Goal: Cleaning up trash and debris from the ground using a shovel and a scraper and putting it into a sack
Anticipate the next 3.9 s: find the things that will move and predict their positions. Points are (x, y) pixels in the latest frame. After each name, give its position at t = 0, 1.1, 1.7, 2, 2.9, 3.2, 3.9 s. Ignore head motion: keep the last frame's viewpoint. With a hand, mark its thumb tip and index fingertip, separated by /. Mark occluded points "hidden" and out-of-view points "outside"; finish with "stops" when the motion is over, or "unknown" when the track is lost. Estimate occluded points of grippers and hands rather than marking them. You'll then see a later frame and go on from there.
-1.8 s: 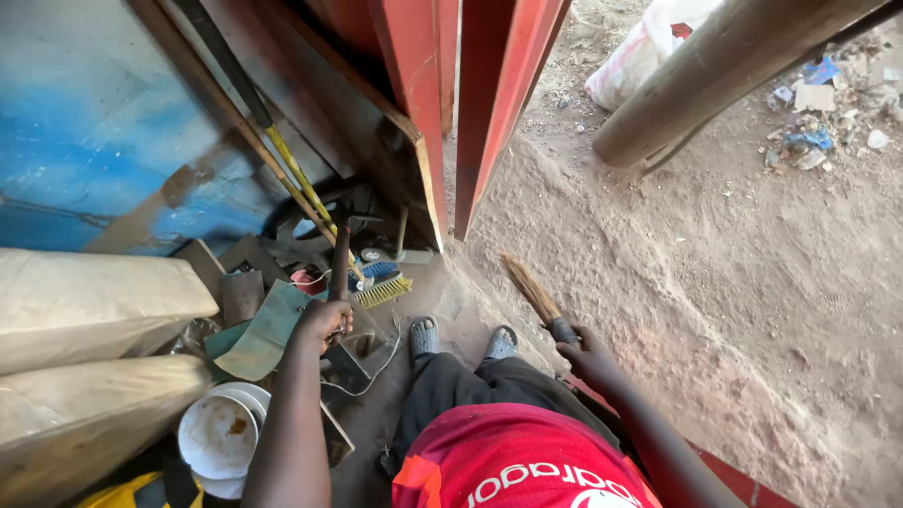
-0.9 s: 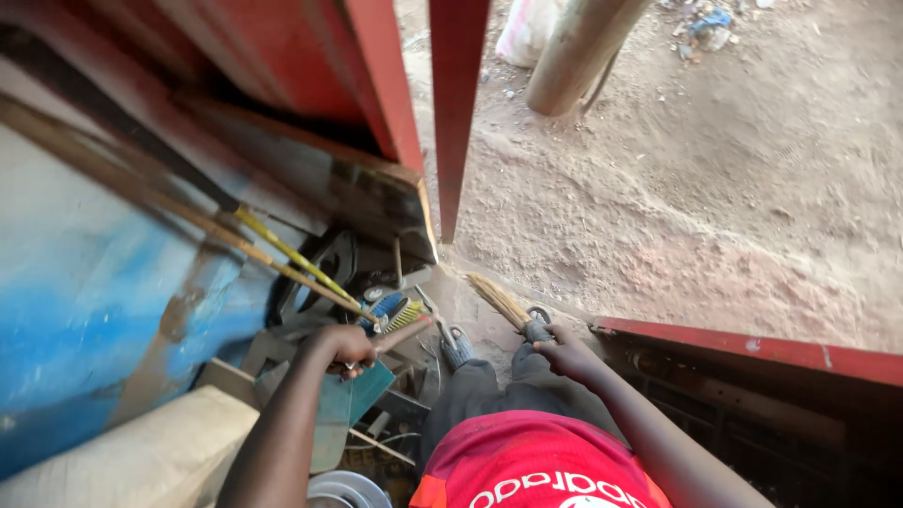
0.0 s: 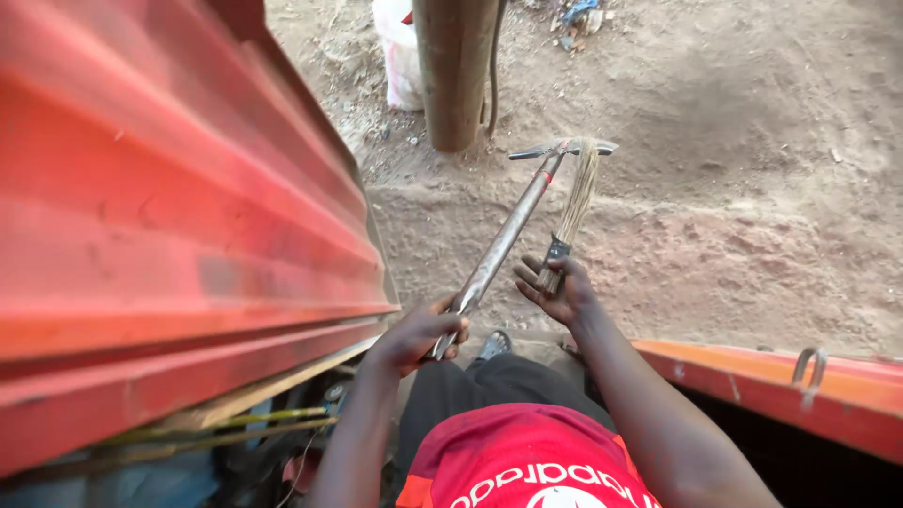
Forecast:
metal shovel with red band: (525, 209) (571, 34) outside outside outside outside outside
straw hand broom: (571, 214) (653, 81) outside outside outside outside outside
left hand: (469, 325)/(474, 309) (582, 64)/(576, 69) outside outside outside outside outside
right hand: (549, 266)/(536, 262) (652, 112)/(644, 118) outside outside outside outside outside

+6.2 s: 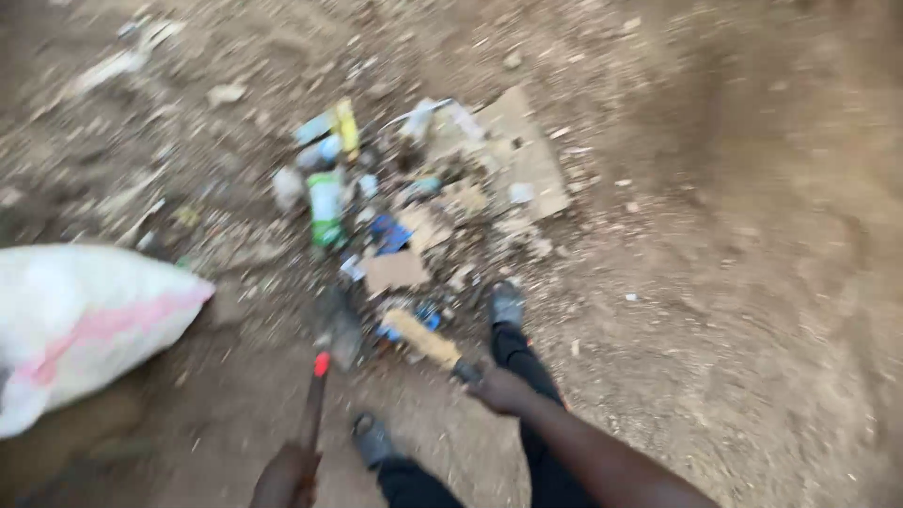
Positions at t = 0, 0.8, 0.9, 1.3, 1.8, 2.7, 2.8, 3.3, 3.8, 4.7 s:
metal shovel with red band: (322, 365) (329, 394) (333, 402) (311, 497) (305, 480) (317, 429) (319, 424) (319, 405) (312, 403) (337, 365)
straw hand broom: (430, 344) (433, 325) (415, 326) (314, 398) (373, 383) (405, 376) (416, 365) (385, 271) (414, 330) (419, 334)
heap of mixed trash: (416, 205) (416, 205) (416, 205) (416, 205) (416, 205) (416, 205) (416, 205) (426, 237) (405, 223) (405, 223)
left hand: (317, 454)/(309, 467) (348, 441)/(338, 443) (352, 447)/(345, 447) outside outside (328, 490)/(320, 486) (330, 485)/(323, 481) (336, 463)/(327, 454) (328, 458)/(322, 451) (356, 415)/(353, 416)
right hand: (465, 391)/(476, 376) (446, 370)/(453, 365) (431, 373)/(440, 367) (356, 436)/(364, 426) (399, 417)/(401, 406) (441, 387)/(441, 374) (425, 365)/(439, 359) (408, 300)/(416, 282) (439, 332)/(441, 325) (451, 351)/(452, 333)

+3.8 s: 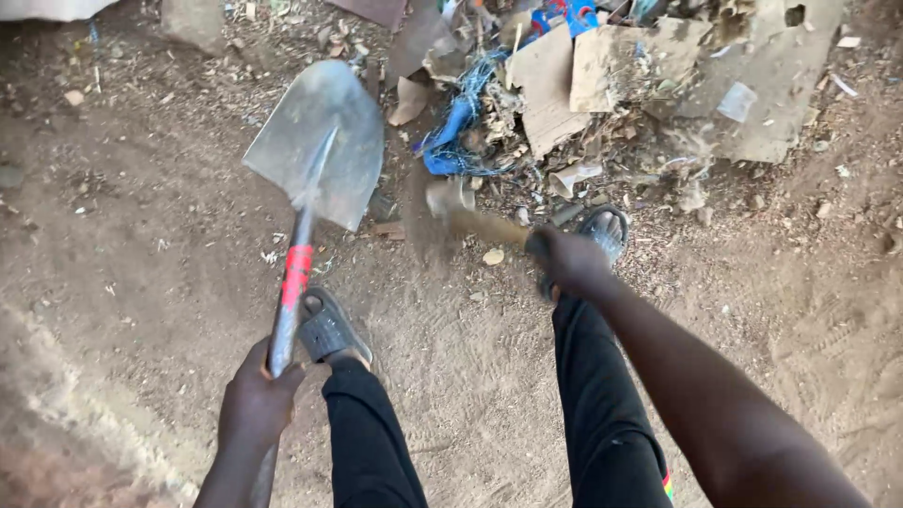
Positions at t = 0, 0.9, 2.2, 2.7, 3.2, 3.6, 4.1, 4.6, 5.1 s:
metal shovel with red band: (299, 265) (361, 223) (384, 206) (351, 225) (324, 240) (390, 216) (390, 192) (326, 225) (324, 225)
straw hand broom: (491, 227) (499, 238) (644, 189) (708, 217) (702, 230) stops
flat tan cardboard scraper: (713, 42) (713, 42) (713, 42) (713, 42) (725, 11) (771, 3) outside outside outside
heap of mixed trash: (550, 85) (550, 85) (550, 85) (550, 85) (550, 85) (550, 85) (558, 37) (497, 59) (533, 39)
left hand: (298, 368)/(288, 345) (362, 317)/(354, 312) (369, 294)/(352, 295) unknown
right hand: (533, 253)/(536, 241) (544, 294)/(549, 264) (690, 268)/(682, 257) (737, 257)/(756, 246) (721, 65)/(747, 66) (725, 49)/(708, 45) (685, 18)/outside (538, 41)/(563, 13) (693, 25)/outside

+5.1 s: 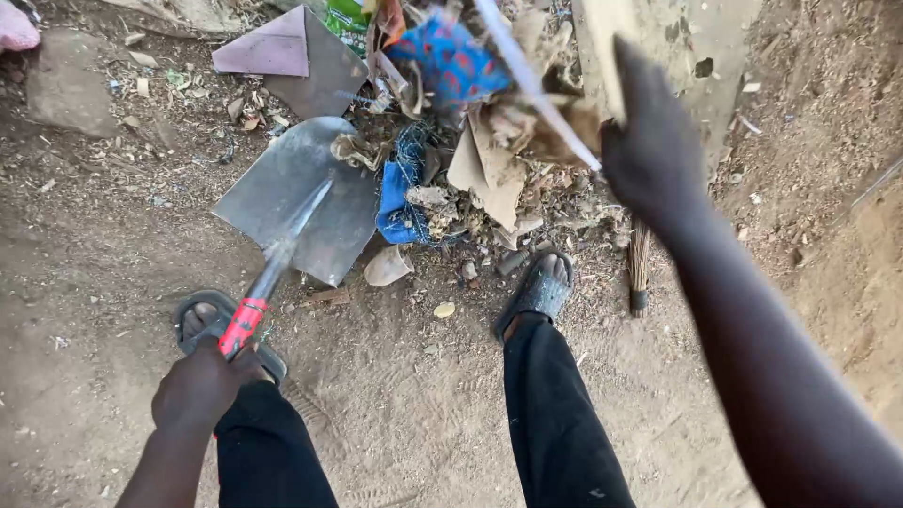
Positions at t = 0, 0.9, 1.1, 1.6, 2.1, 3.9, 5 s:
metal shovel with red band: (251, 313) (257, 301) (255, 301) (252, 302) (254, 300) (274, 307) (290, 309)
flat tan cardboard scraper: (607, 49) (464, 110) (444, 174) (689, 131) (557, 115) outside (368, 151)
heap of mixed trash: (459, 120) (417, 90) (422, 95) (447, 121) (440, 142) (353, 114) (297, 165)
left hand: (256, 347)/(222, 355) (258, 334)/(230, 346) (256, 335)/(227, 348) (258, 330)/(227, 349) (261, 333)/(229, 345) (279, 336)/(261, 346) (297, 336)/(279, 351)
right hand: (613, 126)/(620, 36) (456, 197)/(447, 134) (451, 300)/(447, 215) (704, 211)/(708, 205) (551, 112)/(553, 162) outside (463, 243)/(406, 190)

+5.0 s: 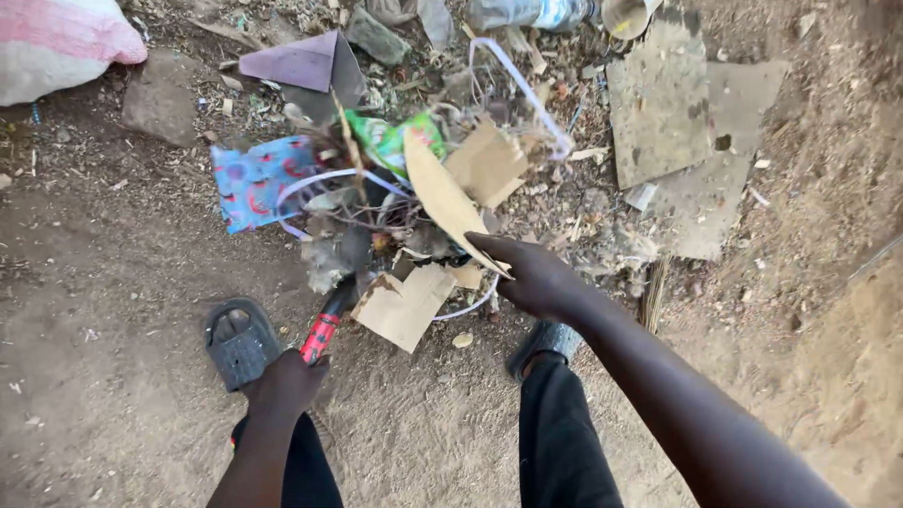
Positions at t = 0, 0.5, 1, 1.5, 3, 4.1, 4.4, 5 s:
metal shovel with red band: (323, 330) (319, 331) (319, 331) (319, 333) (333, 355) (227, 452) (211, 464) outside
flat tan cardboard scraper: (449, 198) (634, 98) (490, 159) (437, 198) (624, 227) (541, 204) stops
heap of mixed trash: (388, 205) (394, 192) (385, 184) (346, 202) (418, 176) (317, 216) (305, 211) (261, 228)
left hand: (329, 357)/(307, 371) (323, 359)/(303, 371) (323, 360)/(300, 369) (315, 361)/(303, 365) (343, 416)/(329, 402) (252, 506)/outside outside outside
right hand: (518, 287)/(468, 233) (655, 151)/(633, 149) (520, 240)/(510, 219) (451, 296)/(443, 237) outside outside/(653, 463) outside outside

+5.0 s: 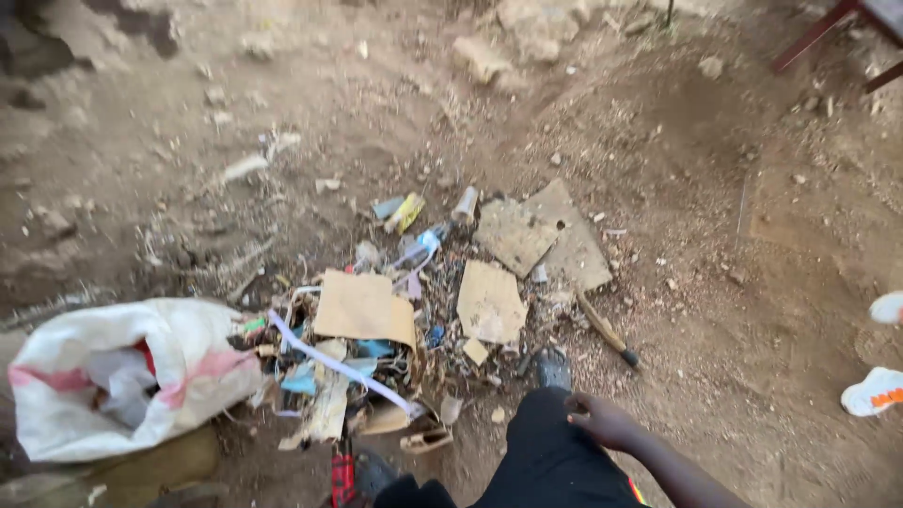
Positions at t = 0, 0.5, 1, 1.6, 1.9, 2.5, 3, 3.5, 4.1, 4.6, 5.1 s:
metal shovel with red band: (343, 468) (372, 470) outside outside outside (155, 452) (127, 450) (148, 399) (21, 386) hidden hidden
white sack with pink stripe: (130, 374) (130, 374) (130, 374) (130, 374) (115, 356) (141, 346) (143, 356) (125, 356) (125, 356) (135, 346) (111, 349)
heap of mixed trash: (346, 356) (327, 345) (295, 373) (251, 426) (267, 429) (207, 371) (192, 380) (196, 349) (111, 358) (108, 346) (108, 346)
left hand: (356, 465)/(349, 476) (401, 488)/(397, 504) outside outside outside (158, 455)/(178, 458) (137, 463)/(139, 462) (153, 393)/(159, 394) (173, 434)/(183, 425) (154, 415)/(156, 401) (123, 418)/(132, 424)
right hand: (568, 417)/(566, 407) (637, 357)/(627, 355) (540, 262)/(535, 255) (203, 317)/(215, 320) (175, 342)/(184, 322) (194, 339)/(212, 329) (216, 336)/(236, 325) (134, 437)/(95, 395) (43, 320)/(54, 313) unknown

